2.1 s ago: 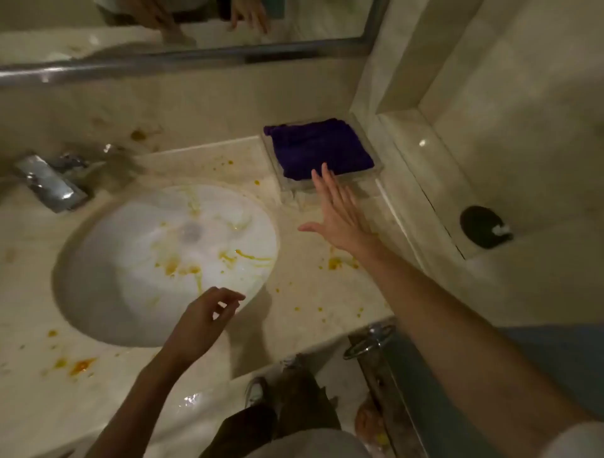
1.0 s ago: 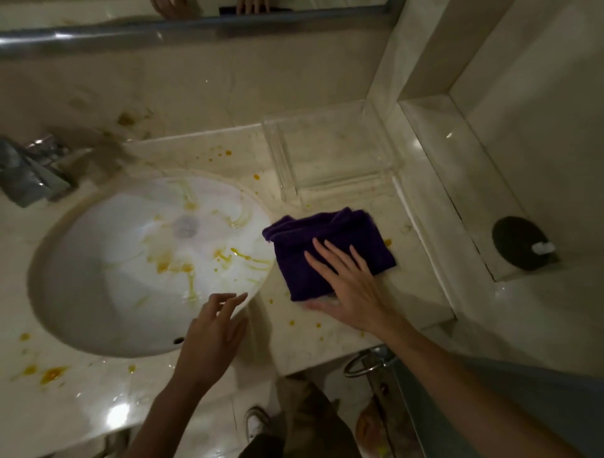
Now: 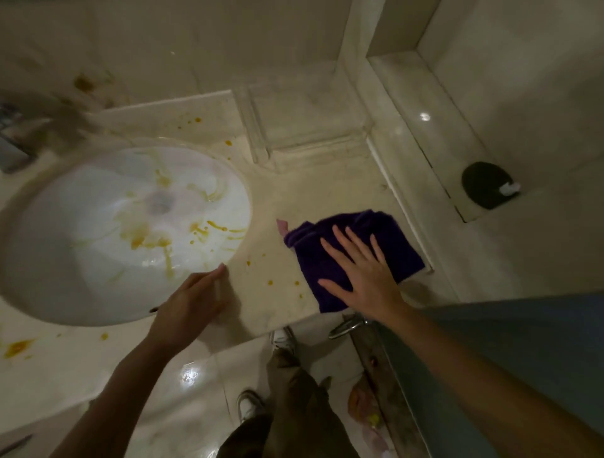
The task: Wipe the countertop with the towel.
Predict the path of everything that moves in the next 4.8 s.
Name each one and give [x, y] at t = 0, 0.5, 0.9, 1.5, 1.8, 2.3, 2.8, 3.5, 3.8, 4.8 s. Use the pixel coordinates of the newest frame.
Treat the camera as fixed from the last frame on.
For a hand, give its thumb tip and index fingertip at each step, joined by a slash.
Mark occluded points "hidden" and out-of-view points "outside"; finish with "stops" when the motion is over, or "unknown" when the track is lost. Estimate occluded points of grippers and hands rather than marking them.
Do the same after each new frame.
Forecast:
purple towel: [353, 257] [356, 197] [354, 225] [238, 284] [374, 238] [260, 299] outside outside outside outside
left hand: [227, 304]/[223, 263] [229, 363]/[221, 267] [236, 362]/[222, 267] [211, 355]/[188, 305] [182, 382]/[171, 303] [115, 363]/[96, 321] outside outside outside outside
right hand: [322, 278]/[326, 238] [330, 200]/[339, 174] [324, 234]/[331, 205] [195, 305]/[198, 268] [350, 250]/[355, 220] [234, 317]/[241, 277] [11, 396]/[7, 352] outside outside outside

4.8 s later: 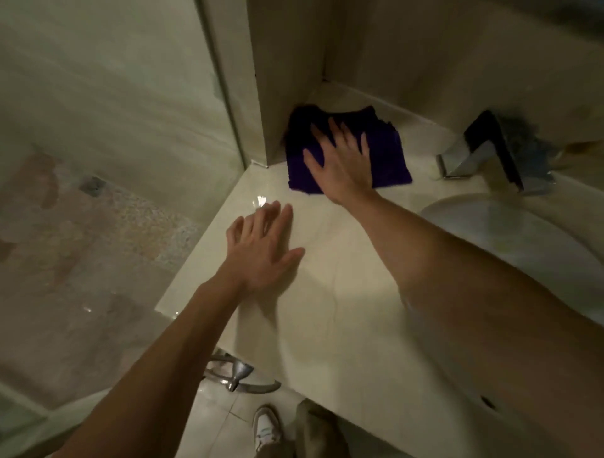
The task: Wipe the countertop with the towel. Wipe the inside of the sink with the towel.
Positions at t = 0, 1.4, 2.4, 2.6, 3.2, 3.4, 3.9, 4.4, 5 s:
purple towel: [347, 149] [407, 141] [357, 127] [370, 177] [569, 259] [555, 180] [570, 199] outside outside
left hand: [303, 246]/[289, 200] [298, 249]/[292, 205] [298, 273]/[296, 203] [300, 274]/[296, 203] [420, 251]/[401, 206] [433, 248]/[411, 203] [421, 238]/[411, 197] [418, 242]/[406, 198] [413, 243]/[404, 198]
right hand: [307, 154]/[318, 132] [361, 135]/[387, 118] [305, 144]/[325, 110] [328, 194]/[334, 170] outside/[583, 228] [515, 171]/[511, 158] [525, 209]/[529, 176] outside outside/[593, 251]

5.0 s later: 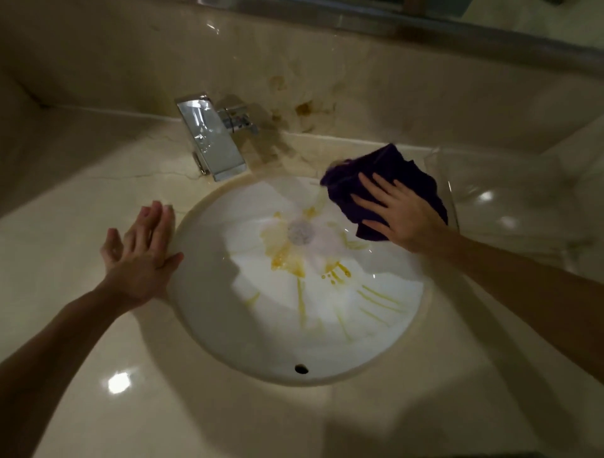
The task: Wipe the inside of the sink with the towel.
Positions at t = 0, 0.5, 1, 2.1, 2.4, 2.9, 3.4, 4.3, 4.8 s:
purple towel: [385, 191] [375, 271] [349, 263] [334, 222] [368, 297] [235, 276] [341, 211] [318, 242] [238, 339]
right hand: [367, 219]/[356, 194] [374, 296]/[356, 294] [352, 291]/[333, 261] [332, 238]/[324, 220] [358, 319]/[343, 297] [248, 293]/[226, 273] [360, 224]/[349, 191] [314, 258]/[316, 233] [232, 355]/[225, 321]

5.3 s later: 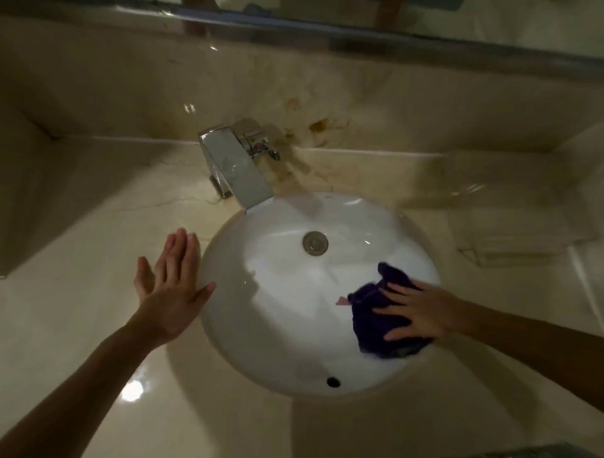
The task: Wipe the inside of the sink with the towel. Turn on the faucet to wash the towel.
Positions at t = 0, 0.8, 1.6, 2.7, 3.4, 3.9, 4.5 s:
purple towel: [389, 316] [271, 284] [277, 284] [292, 262] [302, 258] [284, 243] [294, 248]
chrome faucet handle: [263, 147] [263, 147] [279, 134] [270, 136] stops
left hand: [213, 281]/[190, 235] [232, 126]/[229, 108] [312, 117]/[301, 120] [283, 230]/[279, 225] [274, 269]/[261, 221] [257, 242]/[256, 226] [276, 221]/[256, 218]
right hand: [393, 333]/[385, 316] [268, 289]/[265, 262] [306, 282]/[305, 266] [295, 227]/[295, 228] [298, 215]/[328, 210] [303, 230]/[307, 229] [297, 199]/[295, 210]

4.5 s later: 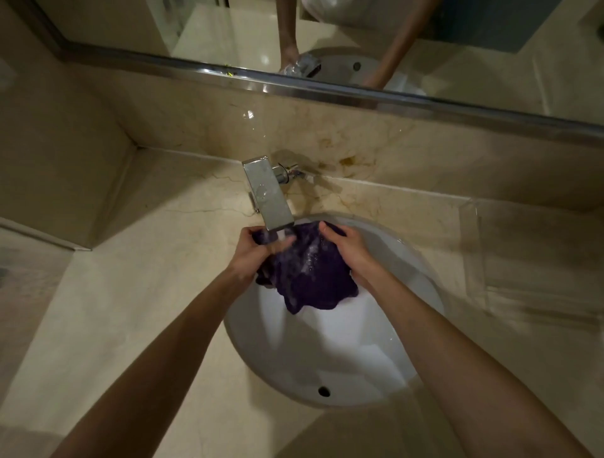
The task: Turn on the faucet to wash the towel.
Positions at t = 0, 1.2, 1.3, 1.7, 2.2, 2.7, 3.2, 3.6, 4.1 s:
purple towel: [308, 266] [299, 264] [297, 258] [298, 264] [291, 278] [277, 264] [266, 268] [285, 255] [298, 255]
left hand: [294, 241]/[280, 235] [312, 300]/[275, 242] [311, 291]/[279, 242] [277, 271]/[277, 237] [267, 247]/[285, 237] [278, 263]/[283, 261] [279, 287]/[278, 265] [294, 289]/[277, 235] [288, 261]/[285, 245]
right hand: [317, 224]/[315, 232] [302, 236]/[297, 243] [308, 237]/[299, 240] [316, 216]/[298, 244] [290, 276]/[280, 276] [284, 248]/[295, 244] [292, 260]/[286, 249] [290, 277]/[283, 243] [317, 220]/[309, 222]

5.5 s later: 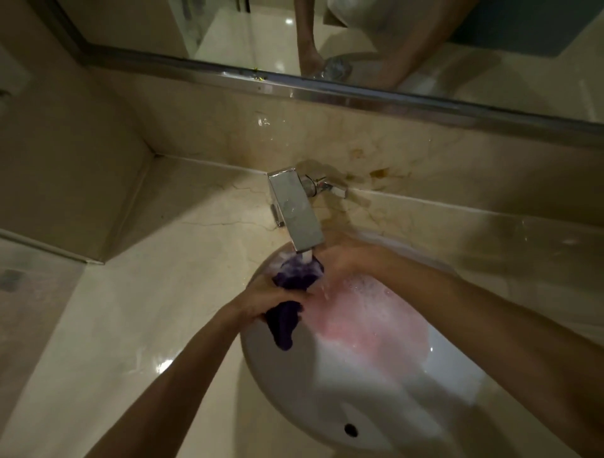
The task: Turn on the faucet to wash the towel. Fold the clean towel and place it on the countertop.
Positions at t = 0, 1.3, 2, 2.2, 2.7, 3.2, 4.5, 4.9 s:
purple towel: [293, 295] [344, 293] [317, 288] [311, 319] [330, 299] [322, 304] [338, 357] [313, 334]
left hand: [310, 303]/[303, 284] [327, 275]/[327, 257] [302, 297]/[299, 287] [320, 344]/[319, 339] [307, 284]/[314, 260] [306, 280]/[321, 264] [304, 372]/[310, 340] [307, 363]/[287, 344]
right hand: [322, 285]/[324, 276] [336, 275]/[320, 279] [324, 291]/[325, 278] [323, 296]/[309, 281] [330, 278]/[329, 285] [316, 334]/[308, 327] [378, 183]/[368, 184] [321, 204]/[333, 184]

